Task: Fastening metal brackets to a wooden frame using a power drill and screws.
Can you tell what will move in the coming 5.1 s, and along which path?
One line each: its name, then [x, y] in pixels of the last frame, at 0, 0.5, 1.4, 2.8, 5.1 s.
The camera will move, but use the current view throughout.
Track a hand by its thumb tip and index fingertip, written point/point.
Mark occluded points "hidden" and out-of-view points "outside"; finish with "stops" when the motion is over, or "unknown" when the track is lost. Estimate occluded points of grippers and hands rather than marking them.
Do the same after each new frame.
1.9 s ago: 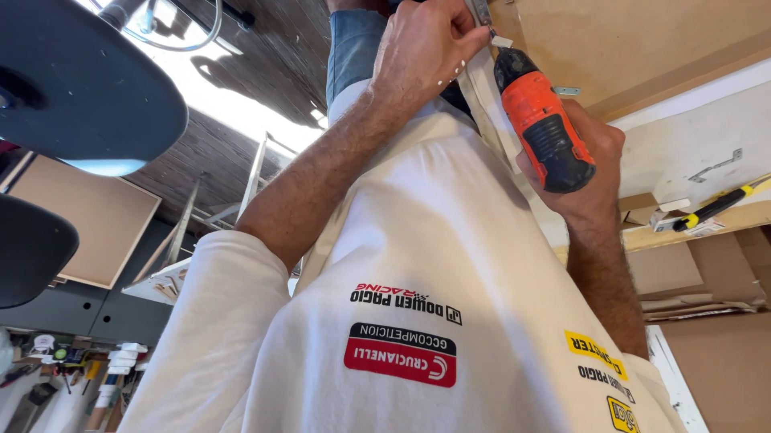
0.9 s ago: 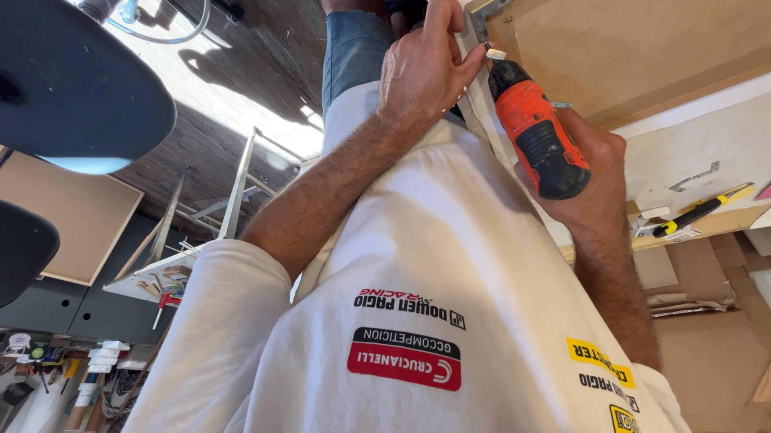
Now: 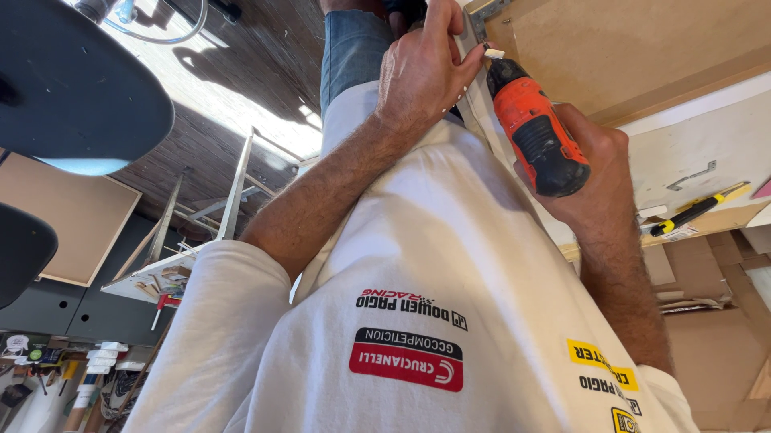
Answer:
orange and black cordless drill: [534, 126] [534, 124] [529, 126] [540, 120] [584, 160]
left hand: [481, 54]/[456, 34] [480, 65]/[451, 42] [469, 34]/outside [474, 36]/outside outside/[498, 5]
right hand: [527, 153]/[544, 138] [522, 144]/[542, 136] [517, 143]/[541, 144] [539, 147]/[548, 130] [561, 179]/[569, 171]

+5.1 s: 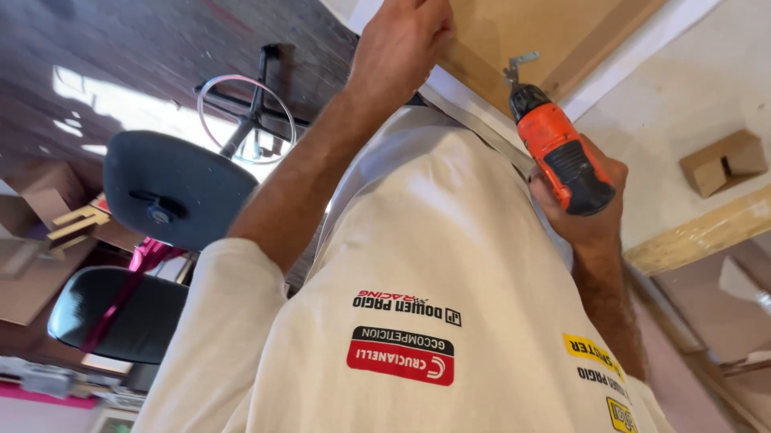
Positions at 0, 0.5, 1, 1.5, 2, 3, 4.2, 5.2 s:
orange and black cordless drill: [558, 149] [571, 169] [570, 173] [549, 172] [534, 146] [479, 49] [469, 49] [472, 42]
small metal screw: hidden [499, 84] [498, 90] [499, 64] [497, 40] [449, 5] stops
left hand: [443, 33]/[445, 37] [497, 77]/[497, 73] [494, 81]/[496, 81] [421, 70]/outside [460, 31]/outside [448, 7]/[418, 3] outside [444, 8]/[413, 2]
right hand: [541, 172]/[545, 162] [535, 178]/[541, 180] [536, 182]/[540, 184] [514, 173]/[515, 175] [504, 150]/[506, 156] [481, 73]/[483, 44] [470, 71]/[484, 56] [466, 61]/[483, 56]

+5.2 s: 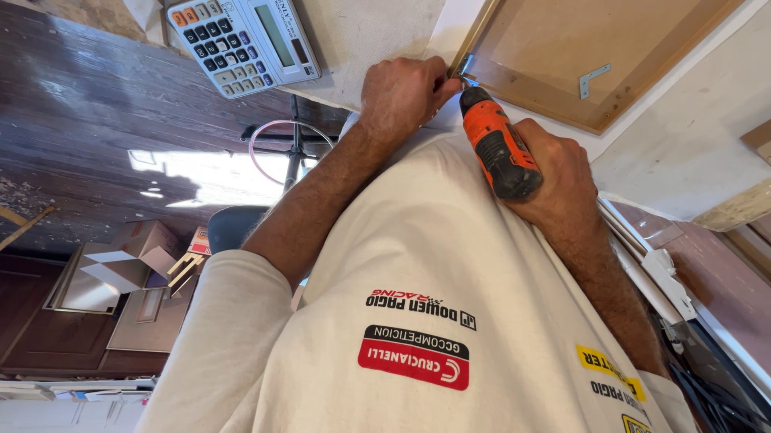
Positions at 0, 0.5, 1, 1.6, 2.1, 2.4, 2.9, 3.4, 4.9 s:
orange and black cordless drill: [496, 142] [493, 139] [505, 146] [595, 194] [584, 195] [576, 194] [577, 219] [568, 228] [507, 177]
small metal screw: hidden hidden hidden hidden hidden hidden [554, 143] [537, 176] [464, 104]
left hand: [461, 84]/[431, 86] [458, 83]/[432, 84] [463, 87]/[432, 84] [521, 78]/[519, 75] [507, 72]/[506, 74] [511, 83]/[509, 82] [540, 132]/[560, 122] [534, 162]/[546, 162] [462, 111]/[454, 92]
right hand: [495, 161]/[509, 149] [491, 160]/[512, 153] [506, 178]/[512, 142] [568, 203]/[571, 211] [556, 204]/[560, 211] [550, 203]/[551, 210] [545, 221]/[549, 208] [538, 233]/[538, 229] [506, 205]/[508, 185]

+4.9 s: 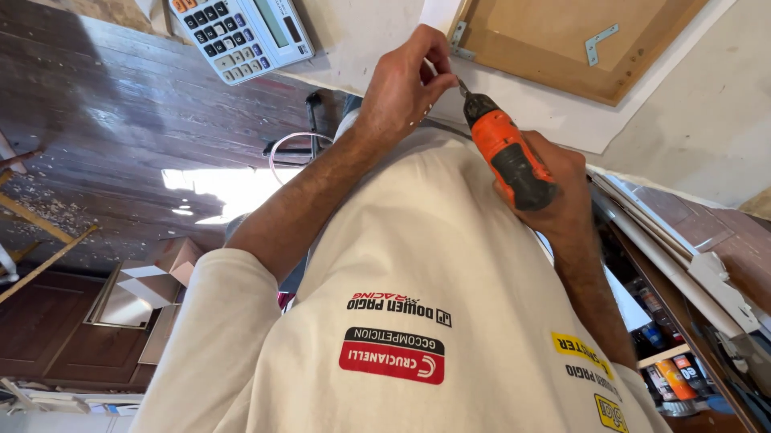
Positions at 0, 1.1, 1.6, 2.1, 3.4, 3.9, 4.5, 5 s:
orange and black cordless drill: [507, 150] [492, 125] [497, 116] [500, 113] [501, 108] [495, 110] [511, 112] [519, 109]
small metal screw: [455, 76] [457, 54] [455, 56] [455, 56] [454, 55] hidden hidden [458, 55]
left hand: [455, 85]/[443, 62] [457, 65]/[435, 41] [456, 66]/[433, 42] [457, 68]/[434, 44] [451, 62]/[435, 54] [447, 63]/[454, 52] [454, 63]/[462, 55] [454, 64]/[451, 40]
right hand: [508, 181]/[509, 159] [485, 146]/[502, 123] [511, 135]/[511, 118] [511, 134]/[513, 117] [507, 136]/[520, 120] [505, 130]/[507, 112] [514, 133]/[518, 117] [521, 142]/[524, 115]

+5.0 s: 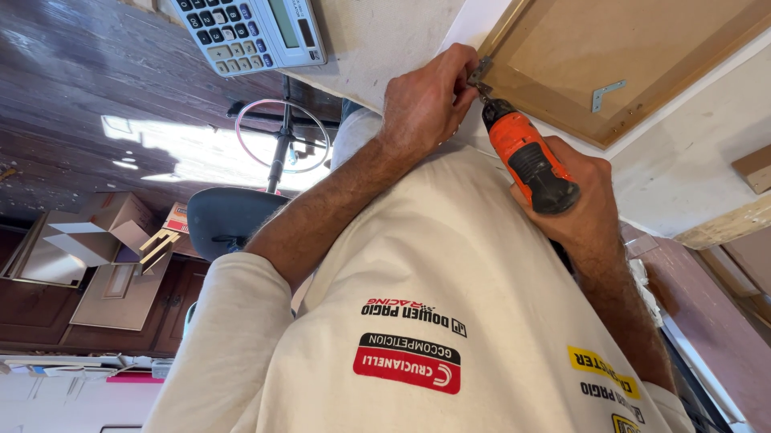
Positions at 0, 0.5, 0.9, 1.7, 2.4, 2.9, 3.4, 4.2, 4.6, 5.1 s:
orange and black cordless drill: [526, 154] [511, 158] [516, 153] [512, 158] [516, 160] [519, 156] [529, 150] [516, 151] [521, 153] [524, 153]
left hand: [468, 91]/[471, 70] [468, 89]/[462, 71] [472, 79]/[470, 70] stops
right hand: [523, 186]/[531, 161] [519, 180]/[521, 158] [520, 175]/[530, 165] [515, 176]/[520, 163] [519, 178]/[525, 169] [515, 173]/[525, 164] [524, 180]/[532, 167] [516, 171]/[531, 170] [518, 177]/[529, 163] [521, 179]/[536, 166]

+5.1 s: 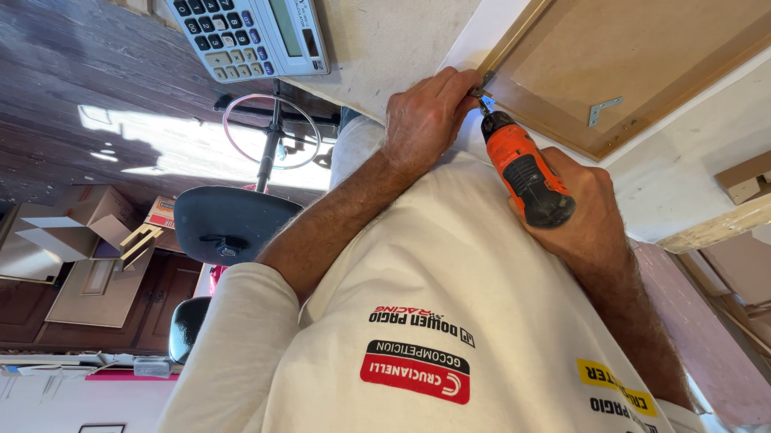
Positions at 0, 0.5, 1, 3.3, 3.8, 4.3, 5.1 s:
orange and black cordless drill: [524, 167] [524, 166] [522, 166] [689, 206] [689, 206] [689, 206] [669, 208]
wooden frame with brown backing board: [620, 58] [620, 58] [620, 58] [641, 58] [652, 76] [718, 86] [713, 93]
L-shaped metal bracket: [596, 108] [596, 108] [596, 108] [596, 108] [507, 120] [589, 24] [631, 11]
left hand: [479, 90]/[475, 84] [480, 90]/[474, 84] [480, 92]/[476, 81] [552, 148]/[509, 116] [483, 108]/[457, 67] outside outside

